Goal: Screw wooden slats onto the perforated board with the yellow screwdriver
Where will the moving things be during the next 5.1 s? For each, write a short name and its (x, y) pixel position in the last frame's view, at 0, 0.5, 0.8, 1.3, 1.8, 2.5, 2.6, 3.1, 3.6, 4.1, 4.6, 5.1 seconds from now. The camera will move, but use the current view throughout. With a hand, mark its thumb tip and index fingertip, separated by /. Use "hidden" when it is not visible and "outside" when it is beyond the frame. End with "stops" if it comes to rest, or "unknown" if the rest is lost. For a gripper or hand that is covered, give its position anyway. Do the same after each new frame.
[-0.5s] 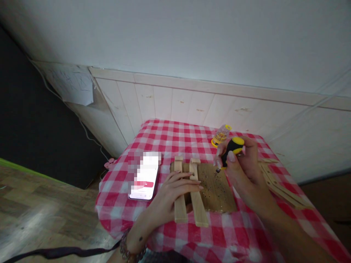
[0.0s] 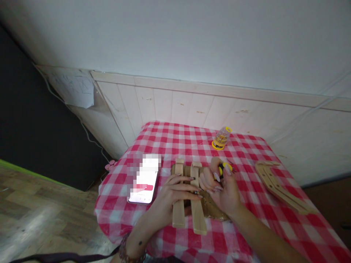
yellow and black screwdriver: (223, 169) (215, 175) (206, 174) (207, 174) (206, 175) (210, 175) (212, 174) (210, 177) (209, 174) (207, 177) (211, 174) (207, 177)
left hand: (199, 211)/(202, 201) (199, 208)/(203, 201) (199, 208)/(203, 201) (197, 208)/(202, 201) (195, 213)/(192, 206) (201, 236)/(191, 210) (200, 236)/(190, 207) (200, 245)/(188, 206) (200, 240)/(196, 206) (199, 239)/(200, 205) (203, 237)/(195, 206) (203, 234)/(183, 205)
right hand: (226, 164)/(218, 181) (217, 171)/(209, 183) (214, 167)/(196, 176) (213, 171)/(199, 166) (215, 167)/(205, 170) (220, 168)/(211, 166) (219, 169)/(211, 166) (219, 169)/(204, 173) (219, 169)/(207, 166) (217, 173)/(210, 171) (223, 162)/(208, 167) (219, 169)/(207, 169)

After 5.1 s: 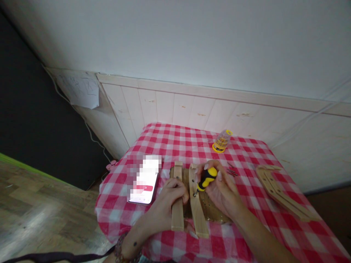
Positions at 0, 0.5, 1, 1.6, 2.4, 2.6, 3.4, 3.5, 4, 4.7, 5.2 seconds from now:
right hand: (217, 171)/(207, 171) (217, 167)/(203, 170) (215, 173)/(210, 169) (214, 178)/(210, 174) (222, 170)/(207, 179) (220, 172)/(207, 178) (219, 168)/(205, 174) (219, 167)/(205, 174) (214, 168)/(202, 174) (215, 167)/(200, 169) (212, 171)/(205, 170)

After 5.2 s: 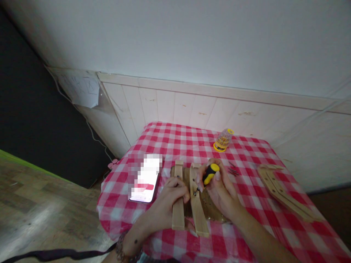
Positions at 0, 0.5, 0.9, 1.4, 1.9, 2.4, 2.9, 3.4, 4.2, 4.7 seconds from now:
yellow and black screwdriver: (209, 175) (209, 177) (206, 179) (211, 177) (210, 181) (210, 184) (209, 183) (208, 172) (208, 179) (213, 175)
right hand: (213, 171)/(206, 170) (218, 169)/(204, 173) (215, 172)/(207, 169) (224, 168)/(204, 168) (216, 178)/(206, 179) (223, 171)/(200, 178) (218, 172)/(205, 183) (215, 163)/(205, 167) (208, 172)/(208, 170) (221, 165)/(206, 176)

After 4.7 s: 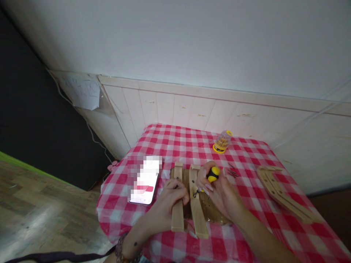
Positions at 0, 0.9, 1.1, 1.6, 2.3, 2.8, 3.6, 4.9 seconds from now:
yellow and black screwdriver: (212, 176) (209, 176) (209, 177) (209, 176) (203, 182) (209, 183) (212, 175) (204, 181)
right hand: (219, 166)/(205, 178) (217, 168)/(202, 181) (214, 167)/(201, 181) (223, 163)/(204, 177) (209, 176)/(194, 170) (207, 172)/(204, 179) (207, 173)/(204, 174) (209, 178)/(195, 164)

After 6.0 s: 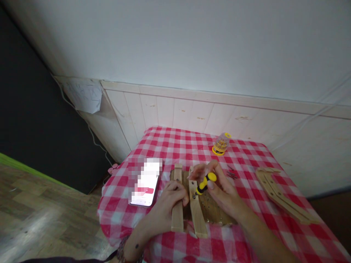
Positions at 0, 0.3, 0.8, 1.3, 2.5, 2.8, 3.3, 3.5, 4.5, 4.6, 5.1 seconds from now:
left hand: (200, 231)/(183, 209) (200, 231)/(182, 208) (201, 232)/(183, 208) (201, 233)/(182, 208) (201, 233)/(182, 208) (201, 236)/(182, 210) stops
right hand: (207, 181)/(205, 177) (217, 171)/(197, 174) (211, 180)/(197, 180) (219, 173)/(199, 180) (206, 185)/(200, 181) (213, 182)/(194, 176) (207, 187)/(199, 183) (206, 192)/(201, 182) (211, 175)/(193, 182) (207, 180)/(194, 183) (213, 177)/(189, 178)

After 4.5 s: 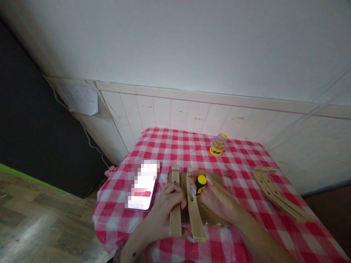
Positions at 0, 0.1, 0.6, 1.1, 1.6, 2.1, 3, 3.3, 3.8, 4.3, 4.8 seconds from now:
yellow and black screwdriver: (201, 183) (198, 188) (200, 183) (200, 189) (201, 184) (204, 183) (199, 187) (202, 187) (197, 191) (200, 187) (200, 188)
right hand: (208, 176)/(191, 185) (204, 182)/(191, 185) (210, 179)/(187, 180) (201, 193)/(200, 183) (207, 176)/(193, 187) (208, 182)/(197, 180) (206, 179)/(190, 186) (202, 191)/(198, 185) (204, 187)/(191, 191) (209, 176)/(191, 189) (201, 194)/(198, 185)

